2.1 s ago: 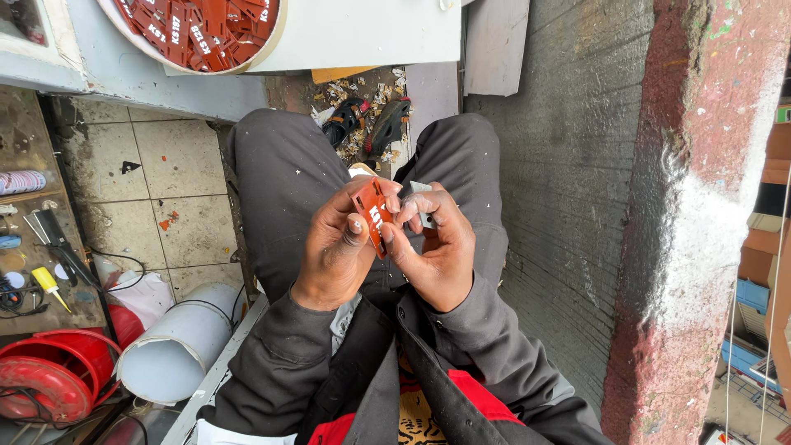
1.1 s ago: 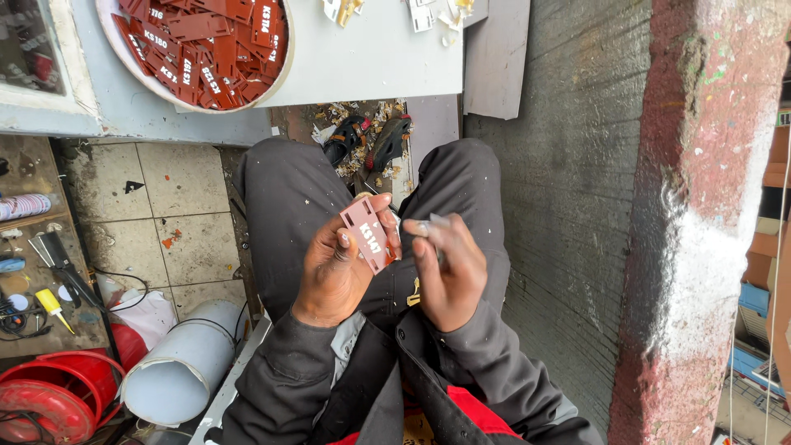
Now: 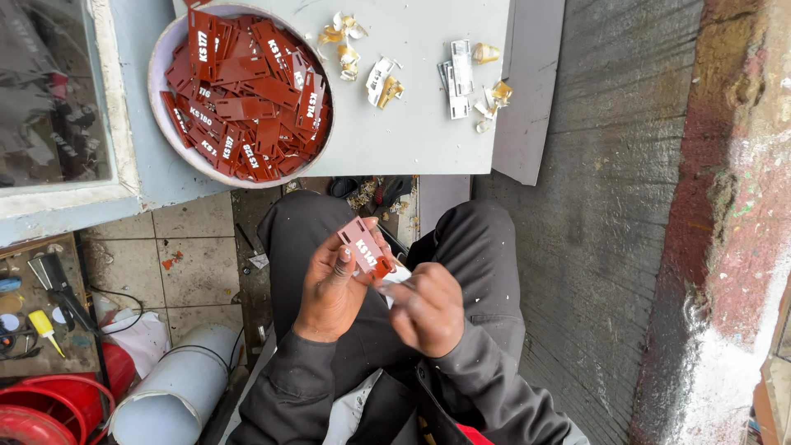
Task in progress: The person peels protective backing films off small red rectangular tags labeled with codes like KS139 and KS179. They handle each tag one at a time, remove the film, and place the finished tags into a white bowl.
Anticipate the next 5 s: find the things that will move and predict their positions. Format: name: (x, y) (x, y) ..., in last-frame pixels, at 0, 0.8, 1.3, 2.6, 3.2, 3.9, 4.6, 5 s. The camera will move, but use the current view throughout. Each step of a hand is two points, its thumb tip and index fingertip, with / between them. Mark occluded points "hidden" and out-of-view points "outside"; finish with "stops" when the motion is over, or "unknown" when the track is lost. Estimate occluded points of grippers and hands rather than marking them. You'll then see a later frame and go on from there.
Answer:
red tag KS147: (366, 250) (365, 235) (261, 131) (234, 112) stops
red tag KS182: (461, 64) (461, 64) (461, 64) (455, 53) (466, 202) outside outside outside
small metal blade: (393, 287) (405, 252) (402, 252) (493, 247) (497, 253) (499, 431) outside outside
left hand: (347, 251)/(373, 224) (354, 232)/(360, 207) (235, 124)/(253, 135) (459, 67)/(434, 63) (467, 210)/(460, 187) outside/(468, 399) outside/(485, 442) outside/(484, 443)
right hand: (395, 295)/(383, 288) (407, 257)/(392, 254) (412, 257)/(393, 252) (495, 255)/(479, 246) (499, 272)/(503, 231) (491, 435)/(479, 428) outside outside

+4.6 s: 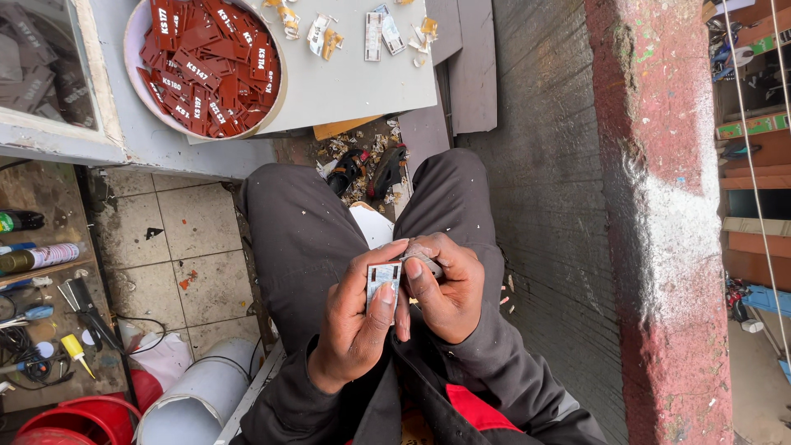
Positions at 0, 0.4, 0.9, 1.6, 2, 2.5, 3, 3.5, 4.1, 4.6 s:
red tag KS182: (383, 289) (381, 289) (379, 276) (376, 271) (366, 261) (366, 251) (372, 250) (359, 236) (365, 231) (356, 232)
small metal blade: (424, 262) (424, 266) (424, 263) (422, 261) (421, 259) (421, 258) (420, 254) (415, 235) (419, 262) (424, 268)
left hand: (389, 288)/(406, 247) (389, 288)/(407, 250) (387, 283)/(407, 247) (388, 283)/(407, 247) (389, 279)/(407, 244) (389, 276)/(407, 241) (391, 272)/(409, 238) (374, 260)/(395, 228) (360, 252)/(403, 234) (349, 239)/(390, 248)
right hand: (411, 262)/(404, 270) (412, 266)/(409, 276) (411, 259)/(406, 269) (413, 259)/(408, 271) (412, 257)/(409, 267) (411, 256)/(406, 263) (405, 253)/(410, 267) (422, 238)/(415, 209) (386, 244)/(393, 247) (391, 259)/(400, 262)

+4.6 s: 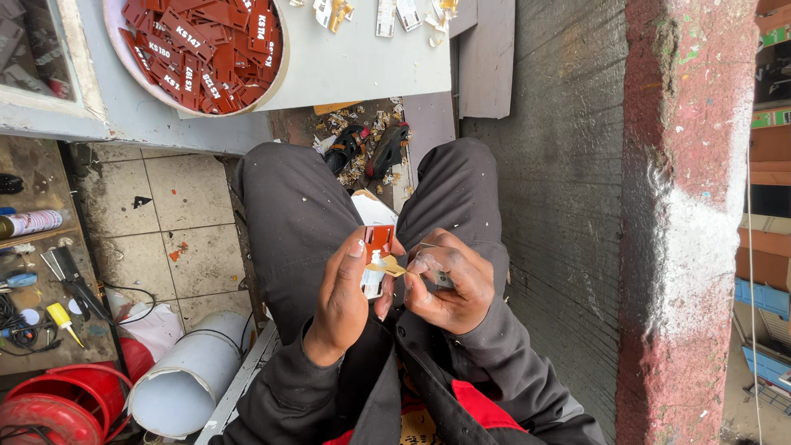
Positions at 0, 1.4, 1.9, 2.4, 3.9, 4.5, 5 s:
red tag KS182: (376, 258) (365, 248) (358, 231) (359, 233) (379, 244) (360, 236) (375, 241)
small metal blade: (439, 281) (447, 227) (422, 238) (398, 248) (430, 247) (457, 243) (422, 222)
left hand: (357, 244)/(400, 252) (349, 245)/(383, 231) (340, 232)/(367, 208) (345, 237)/(365, 210) (373, 259)/(391, 224) (352, 245)/(367, 207) (367, 256)/(385, 218)
right hand: (404, 270)/(412, 272) (412, 228)/(427, 229) (375, 264)/(382, 245) (379, 262)/(383, 259) (400, 243)/(405, 251) (430, 236)/(433, 240) (381, 243)/(389, 229)

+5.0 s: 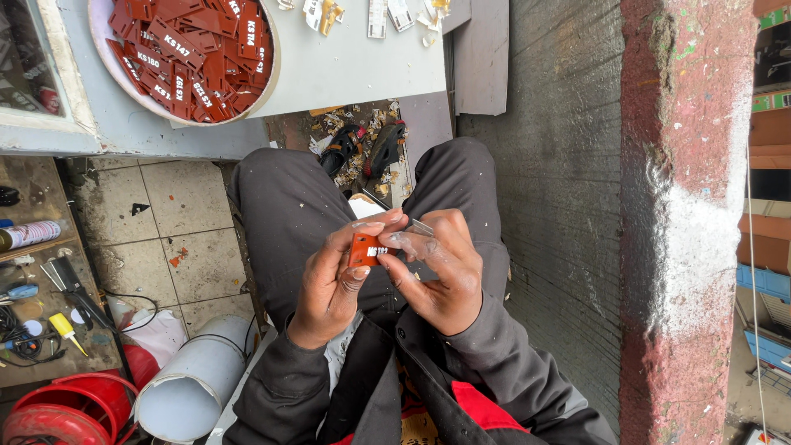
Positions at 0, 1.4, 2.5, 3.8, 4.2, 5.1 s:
red tag KS182: (373, 251) (376, 254) (351, 228) (345, 231) (345, 229) (350, 218)
small metal blade: (420, 230) (417, 230) (439, 230) (440, 237) (441, 236) (427, 221)
left hand: (365, 267)/(383, 227) (381, 266)/(395, 228) (343, 228)/(351, 183) (357, 246)/(364, 203) (357, 246)/(364, 203) (353, 226)/(366, 185)
right hand: (380, 252)/(388, 238) (386, 252)/(391, 248) (434, 236)/(414, 217) (428, 235)/(409, 228) (428, 235)/(410, 228) (404, 215)/(394, 203)

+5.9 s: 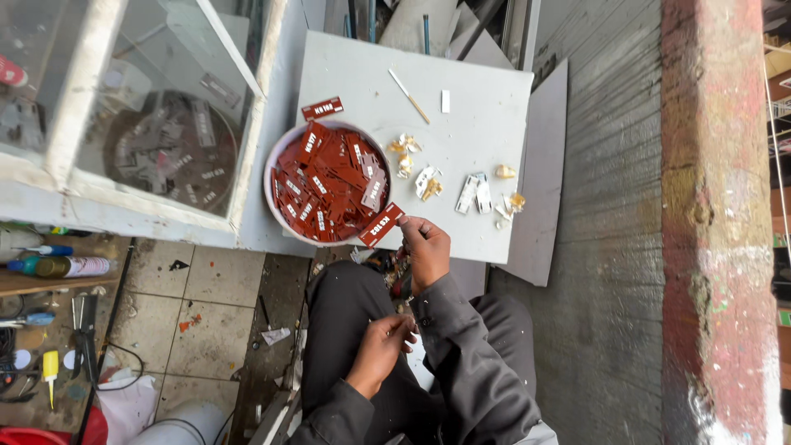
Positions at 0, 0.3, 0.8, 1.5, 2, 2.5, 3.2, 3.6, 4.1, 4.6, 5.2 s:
red tag KS182: (382, 224) (323, 189) stops
red tag KS149: (466, 194) (466, 194) (466, 194) (459, 260) (431, 377) outside outside outside outside outside outside
small metal blade: hidden hidden (414, 322) (443, 348) (474, 376) outside outside outside outside outside outside
left hand: (411, 320)/(416, 333) (406, 314)/(410, 319) (401, 305)/(412, 308) (420, 305)/(427, 305) (439, 381)/(435, 378) outside outside outside outside outside outside/(480, 444)
right hand: (404, 218)/(400, 232) (364, 212)/(361, 210) (452, 208)/(474, 213) (451, 283)/(463, 271) (483, 397)/(477, 369) outside outside outside outside outside outside

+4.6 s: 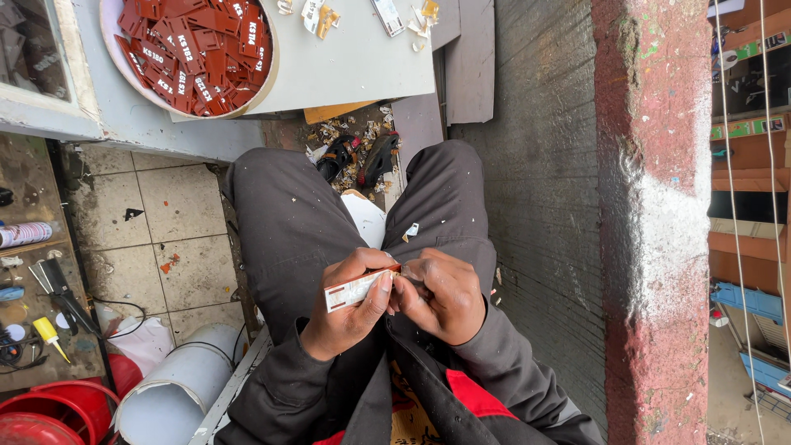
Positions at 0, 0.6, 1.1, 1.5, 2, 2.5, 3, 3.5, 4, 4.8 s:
red tag KS149: (361, 288) (371, 282) (368, 271) (367, 263) (390, 246) (376, 264) (378, 260) (387, 267) (384, 264) (380, 217)
small metal blade: (415, 282) (423, 278) (436, 241) (421, 258) (440, 258) (464, 212) hidden hidden hidden (421, 219)
left hand: (382, 274)/(396, 273) (399, 284)/(397, 251) (402, 273)/(396, 237) (395, 261)/(392, 230) (402, 254)/(404, 225) (412, 275)/(410, 246) (403, 274)/(406, 249) (405, 285)/(401, 275) (411, 281)/(412, 286) (371, 230)/(396, 233)
right hand: (395, 280)/(399, 281) (402, 273)/(410, 284) (432, 236)/(418, 214) (393, 253)/(396, 249) (407, 257)/(414, 265) (431, 196)/(450, 198) (378, 262)/(386, 234) (383, 266)/(390, 247) (390, 262)/(390, 233) (392, 208)/(392, 214)

